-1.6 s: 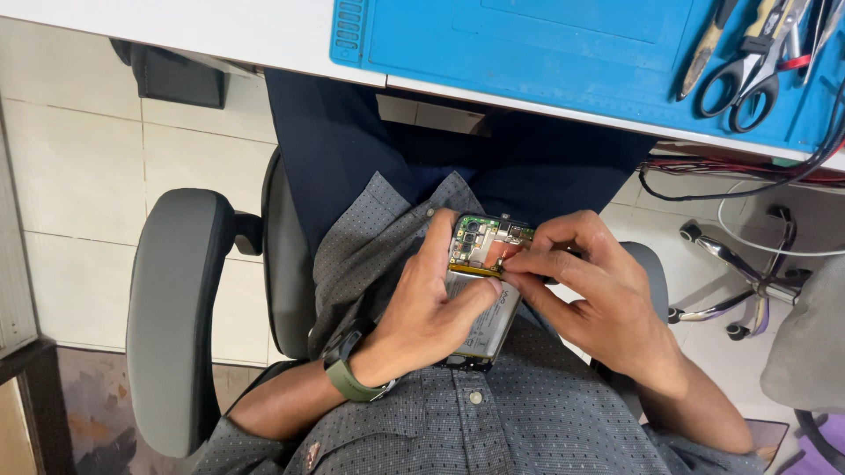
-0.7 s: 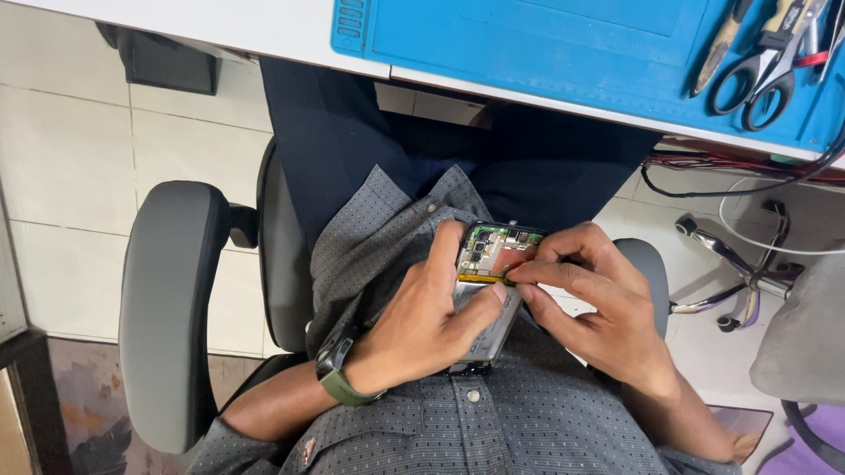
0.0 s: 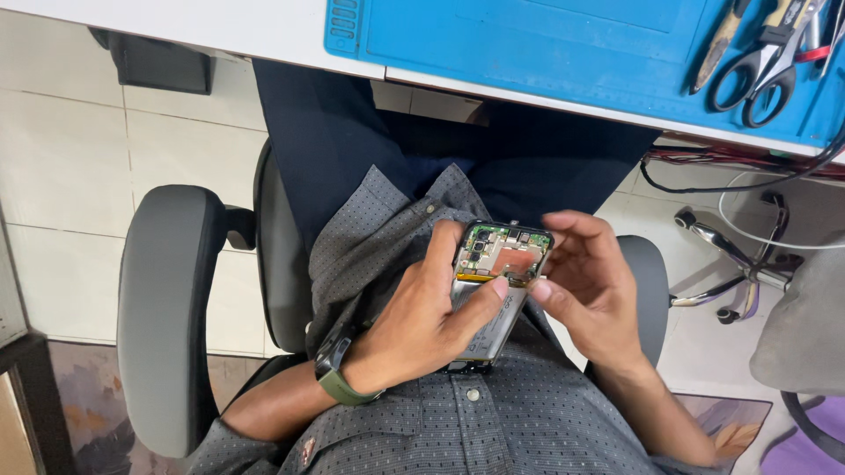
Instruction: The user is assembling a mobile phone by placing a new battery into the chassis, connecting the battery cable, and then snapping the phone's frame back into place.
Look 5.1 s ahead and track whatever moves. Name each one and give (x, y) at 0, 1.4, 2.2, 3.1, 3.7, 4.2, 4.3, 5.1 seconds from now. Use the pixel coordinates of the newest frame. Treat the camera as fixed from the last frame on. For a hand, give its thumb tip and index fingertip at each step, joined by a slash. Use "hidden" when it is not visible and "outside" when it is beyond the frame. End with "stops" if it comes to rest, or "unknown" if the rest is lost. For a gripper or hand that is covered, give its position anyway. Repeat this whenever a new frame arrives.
open phone chassis with battery: (494, 293) (483, 302) outside (494, 5) (496, 49) (489, 18) (486, 18) (563, 55)
left hand: (505, 286)/(490, 257) (470, 309)/(478, 285) (489, 4)/outside (482, 79)/(477, 14) (487, 107)/(482, 54) (494, 108)/(487, 62) (497, 109)/(488, 55) (440, 110)/(465, 42)
right hand: (535, 285)/(552, 220) (509, 275)/(514, 268) (546, 64)/(546, 40) outside outside (481, 34)/outside (475, 34)/outside (649, 15)/outside

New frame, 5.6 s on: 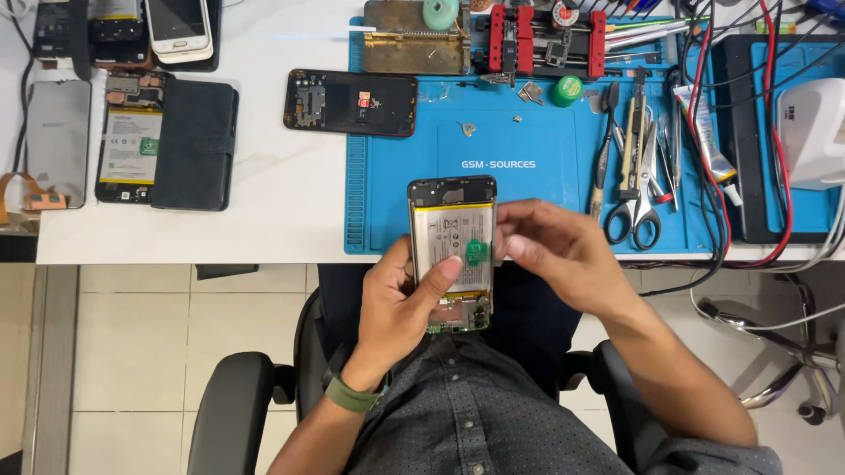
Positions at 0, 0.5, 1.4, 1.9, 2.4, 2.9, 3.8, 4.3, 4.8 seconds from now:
open phone chassis with battery: (453, 253) (457, 295) (498, 267) (500, 291) (493, 286) (495, 283) (493, 292) (489, 297) (493, 306)
left hand: (460, 260)/(454, 252) (487, 322)/(444, 260) (497, 303)/(473, 242) (488, 328)/(456, 258) (520, 329)/(462, 253) (501, 326)/(454, 248) (507, 371)/(452, 265) (510, 368)/(465, 281) (499, 357)/(446, 273)
right hand: (504, 244)/(490, 220) (480, 297)/(487, 283) (562, 289)/(558, 277) outside outside outside (575, 359)/(574, 356) (516, 345)/(523, 340) (515, 343)/(521, 338)

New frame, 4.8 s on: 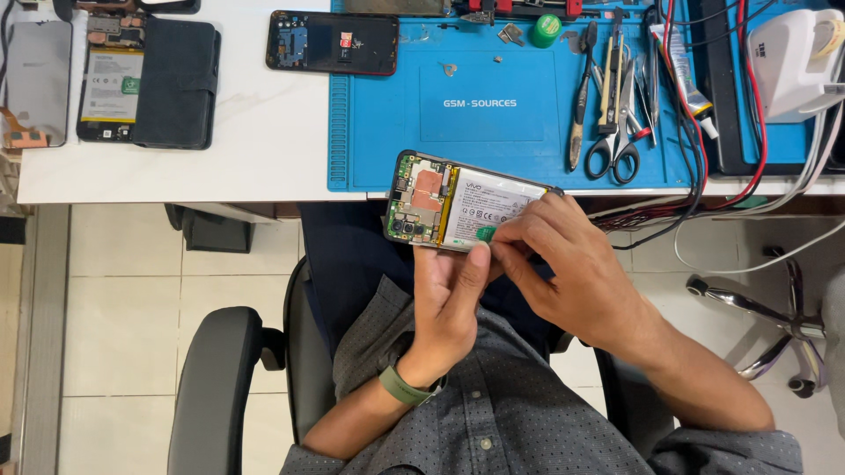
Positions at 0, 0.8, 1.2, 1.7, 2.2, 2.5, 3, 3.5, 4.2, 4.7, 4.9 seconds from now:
open phone chassis with battery: (473, 208) (458, 218) (444, 215) (446, 213) (427, 207) (435, 207) (429, 206) (461, 235) (456, 255) stops
left hand: (479, 254)/(427, 182) (457, 253)/(417, 204) (453, 248)/(393, 194) (475, 242)/(404, 189) (445, 239)/(385, 188) (455, 235)/(391, 183) (419, 229)/(372, 180) (482, 249)/(434, 182) (487, 254)/(473, 220) (486, 246)/(471, 225) (485, 243)/(471, 226)
right hand: (495, 247)/(502, 242) (481, 259)/(512, 246) (508, 262)/(560, 199) (526, 255)/(577, 182) (833, 62)/(835, 61) (831, 61)/(837, 68) outside (825, 130)/(823, 131) (510, 246)/(517, 254) stops

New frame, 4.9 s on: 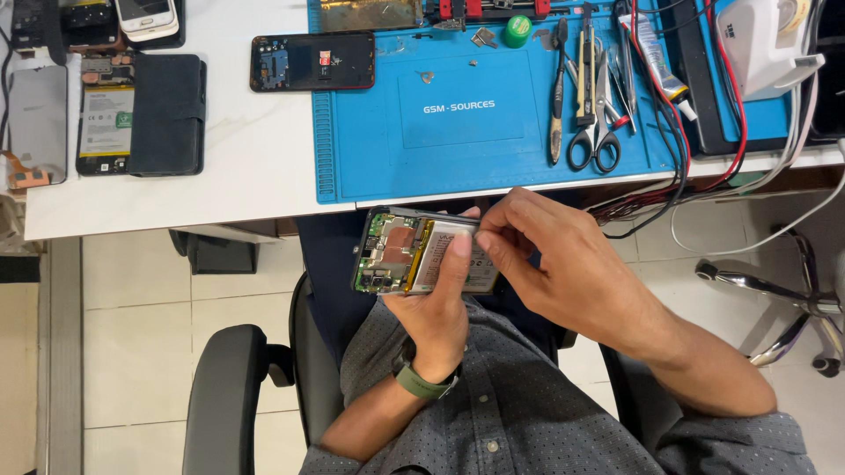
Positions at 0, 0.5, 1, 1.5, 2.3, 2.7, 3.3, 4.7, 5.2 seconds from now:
open phone chassis with battery: (433, 253) (431, 269) (424, 274) (408, 268) (435, 253) (462, 215) (420, 222) (420, 84) (421, 85)
left hand: (464, 237)/(449, 222) (464, 246)/(450, 235) (461, 255)/(447, 243) (426, 255)/(410, 238) (431, 229)/(421, 194) (431, 244)/(442, 213) (394, 247)/(383, 222) (417, 116)/(405, 84) (416, 117)/(409, 90)
right hand: (484, 240)/(490, 244) (493, 253)/(510, 219) (488, 254)/(505, 234) (491, 250)/(503, 197) (462, 258)/(456, 245) (489, 232)/(487, 219) (468, 261)/(467, 228) (477, 118)/(477, 101) (477, 123)/(474, 113)

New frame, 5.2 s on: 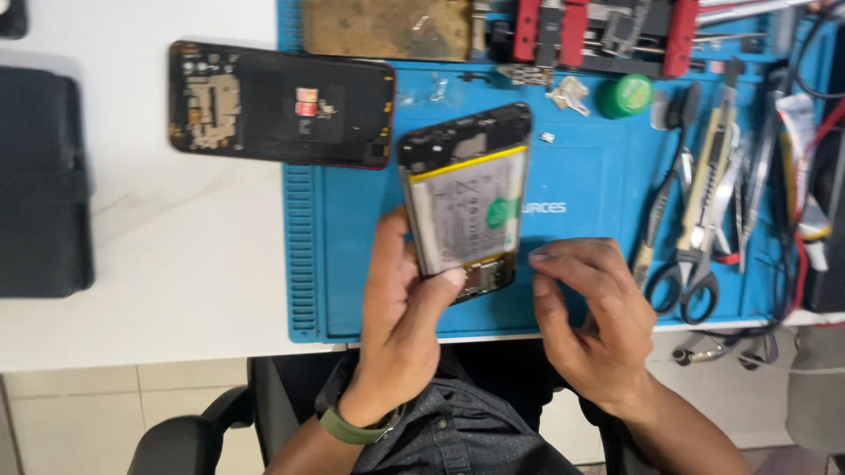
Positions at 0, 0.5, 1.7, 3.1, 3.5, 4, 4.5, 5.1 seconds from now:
open phone chassis with battery: (466, 206) (428, 191) (431, 196) (446, 209) (444, 215) (429, 214) (422, 209) (437, 218)
silver precision knife: hidden hidden hidden (747, 217) (823, 304) (608, 387) (598, 368) (583, 371)
black-handled scissors: (702, 244) (702, 244) (709, 257) (722, 233) stops
left hand: (455, 268)/(443, 204) (439, 259)/(400, 191) (438, 259)/(403, 189) (463, 275)/(424, 196) (488, 279)/(427, 204) (479, 272)/(418, 208) (479, 274)/(409, 201) (477, 281)/(408, 212)
right hand: (544, 278)/(543, 263) (717, 228)/(738, 198) (675, 313)/(722, 265) (759, 273)/(759, 232) (806, 306)/(830, 286) (551, 347)/(563, 315) (549, 328)/(565, 304) (519, 322)/(522, 298)

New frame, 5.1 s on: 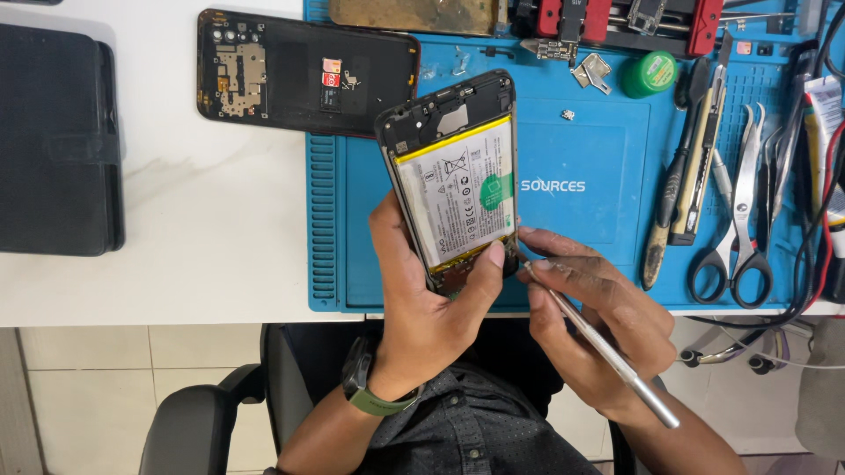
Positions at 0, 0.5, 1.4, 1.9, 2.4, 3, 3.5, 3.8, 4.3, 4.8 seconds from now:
open phone chassis with battery: (456, 187) (456, 188) (457, 187) (458, 187) (464, 190) (470, 193) (468, 193) (468, 192) (474, 172) (463, 174)
silver precision knife: (597, 340) (591, 341) (591, 338) (590, 340) (596, 343) (602, 344) (607, 346) (613, 343) (613, 379) (539, 368)
left hand: (493, 251)/(427, 182) (498, 254)/(431, 187) (499, 251)/(432, 187) (500, 253)/(434, 187) (501, 254)/(435, 186) (502, 256)/(441, 191) (502, 257)/(438, 187) (494, 258)/(441, 187) (407, 254)/(440, 163) (410, 265)/(432, 163)
right hand: (534, 293)/(538, 270) (530, 289)/(538, 270) (527, 285)/(534, 267) (527, 284)/(534, 271) (529, 289)/(537, 277) (533, 284)/(540, 275) (535, 290)/(544, 271) (539, 294)/(546, 272) (543, 327)/(558, 306) (474, 299)/(489, 294)

